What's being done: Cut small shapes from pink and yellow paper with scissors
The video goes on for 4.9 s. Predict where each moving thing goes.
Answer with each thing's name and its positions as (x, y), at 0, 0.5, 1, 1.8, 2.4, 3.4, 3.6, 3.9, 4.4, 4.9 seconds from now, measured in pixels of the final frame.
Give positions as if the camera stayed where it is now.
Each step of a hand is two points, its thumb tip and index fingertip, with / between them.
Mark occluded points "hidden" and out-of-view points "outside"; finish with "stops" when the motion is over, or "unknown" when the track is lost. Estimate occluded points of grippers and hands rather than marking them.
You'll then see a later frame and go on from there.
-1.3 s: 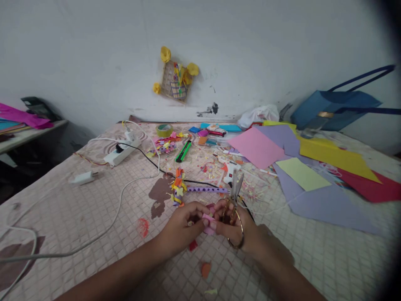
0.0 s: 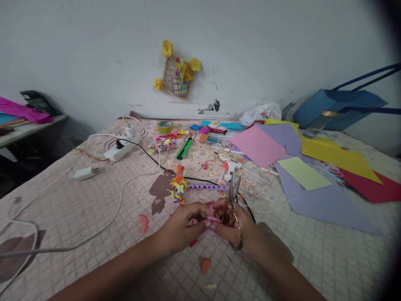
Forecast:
gold-handled scissors: (232, 203) (239, 212) (244, 219) (239, 213) (237, 215) (235, 218) (233, 218) (229, 222) (235, 262) (219, 271)
small folded pink paper: (212, 220) (209, 222) (209, 221) (210, 224) (213, 225) (212, 225) (212, 225) (208, 231) (176, 266) (160, 296)
left hand: (211, 222)/(214, 222) (204, 215)/(209, 217) (204, 218)/(204, 219) (205, 222)/(209, 221) (212, 222)/(212, 219) (214, 224)/(212, 226) (213, 224)/(211, 229) (206, 224)/(203, 233) (184, 255)/(178, 263) (175, 279)/(155, 297)
right hand: (210, 226)/(214, 213) (213, 228)/(217, 225) (216, 227)/(218, 217) (214, 220)/(215, 223) (213, 221)/(222, 230) (213, 222)/(216, 233) (213, 225)/(216, 235) (213, 230)/(218, 240) (244, 293)/(257, 273) outside/(249, 276)

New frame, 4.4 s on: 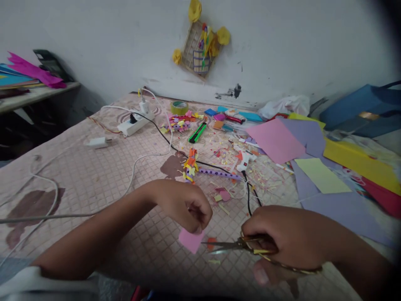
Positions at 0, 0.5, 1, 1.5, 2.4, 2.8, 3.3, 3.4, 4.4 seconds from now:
gold-handled scissors: (246, 245) (234, 251) (227, 257) (226, 260) (226, 260) (229, 260) (229, 258) (229, 258) (230, 253)
small folded pink paper: (191, 239) (182, 263) (175, 273) (178, 262) (176, 266) (175, 271) (174, 273) (174, 273) (171, 270)
left hand: (198, 231)/(194, 236) (194, 250)/(181, 263) (190, 262)/(180, 275) (192, 257)/(185, 263) (192, 259)/(184, 260) (192, 263)/(184, 268) (190, 261)/(182, 268) (190, 262)/(182, 267) (189, 265)/(181, 270)
right hand: (254, 273)/(267, 259) (239, 290)/(264, 260) outside/(258, 266) outside/(258, 267) outside/(255, 267) outside/(248, 266) outside/(244, 258) outside/(244, 259) (233, 289)/(250, 260)

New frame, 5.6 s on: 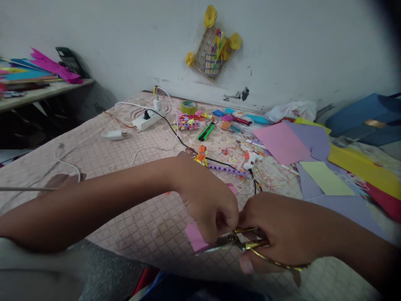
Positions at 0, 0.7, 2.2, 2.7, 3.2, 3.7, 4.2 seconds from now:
small folded pink paper: (196, 237) (198, 236) (200, 238) (203, 234) (205, 237) (209, 234) (210, 229)
left hand: (209, 237)/(206, 231) (211, 239)/(208, 233) (210, 233)/(208, 229) (212, 228)/(209, 226) (212, 227)/(209, 227) (212, 222)/(209, 225) (213, 217)/(211, 224)
right hand: (242, 267)/(259, 248) (241, 268)/(257, 252) (239, 268)/(255, 254) (237, 263)/(253, 254) (235, 264)/(251, 257) (232, 260)/(250, 255) (231, 254)/(249, 253)

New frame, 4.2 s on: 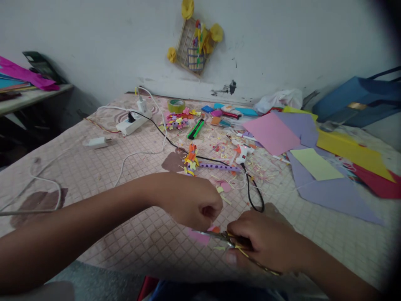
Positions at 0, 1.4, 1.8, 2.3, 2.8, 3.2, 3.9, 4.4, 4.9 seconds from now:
gold-handled scissors: (230, 240) (230, 228) (229, 229) (228, 232) (229, 235) (229, 236) (226, 226) (248, 176) (241, 176)
small folded pink paper: (200, 236) (206, 214) (207, 216) (209, 217) (211, 219) (207, 218) (207, 201) (218, 169) (221, 181)
left hand: (204, 222)/(202, 230) (209, 204)/(209, 208) (209, 205)/(210, 211) (209, 209)/(210, 216) (211, 211)/(211, 217) (211, 208)/(210, 213) (217, 193)/(214, 198) (222, 167)/(218, 172) (222, 180)/(219, 184)
right hand: (226, 257)/(245, 252) (222, 238)/(241, 245) (219, 239)/(237, 243) (219, 243)/(236, 243) (221, 246)/(239, 249) (217, 242)/(237, 251) (219, 232)/(235, 239) (227, 180)/(227, 183) (221, 182)/(225, 187)

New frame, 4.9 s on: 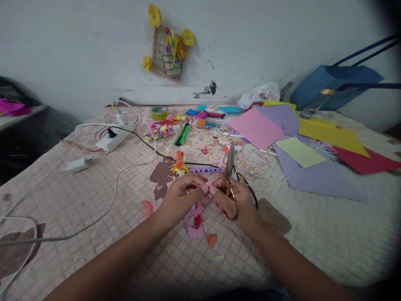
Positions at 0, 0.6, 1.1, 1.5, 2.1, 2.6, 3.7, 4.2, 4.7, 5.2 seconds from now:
gold-handled scissors: (227, 180) (231, 186) (231, 186) (233, 186) (229, 187) (219, 206) (213, 206) stops
small folded pink paper: (209, 188) (210, 199) (212, 203) (212, 201) (210, 200) (194, 188) (196, 185) stops
left hand: (209, 188)/(207, 191) (207, 199)/(212, 192) (208, 201)/(211, 196) (209, 202)/(212, 191) (213, 205)/(207, 218) (195, 188)/(195, 197) (196, 186)/(196, 194) stops
right hand: (208, 189)/(214, 194) (209, 203)/(216, 203) (213, 199)/(217, 206) (210, 202)/(217, 206) (210, 204)/(217, 208) (207, 216)/(215, 220) (201, 209)/(208, 216) stops

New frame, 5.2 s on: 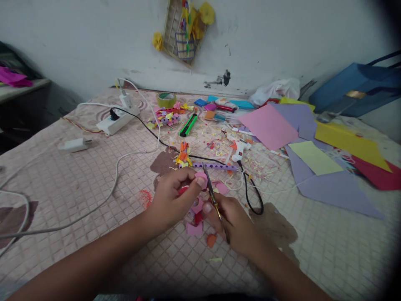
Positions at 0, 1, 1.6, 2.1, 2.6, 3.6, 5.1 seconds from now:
gold-handled scissors: (215, 202) (216, 203) (216, 202) (216, 202) (215, 200) (231, 192) (219, 207)
small folded pink paper: (201, 180) (202, 184) (202, 184) (202, 184) (200, 183) (210, 197) (206, 215)
left hand: (202, 180)/(201, 189) (205, 184)/(203, 193) (204, 185)/(202, 193) (203, 184)/(201, 192) (201, 184)/(199, 192) (209, 198)/(204, 206) (209, 224)/(201, 230)
right hand: (201, 208)/(209, 218) (207, 212)/(213, 222) (207, 213)/(212, 220) (207, 214)/(213, 221) (207, 214)/(215, 222) (212, 202)/(218, 207) (211, 225)/(219, 225)

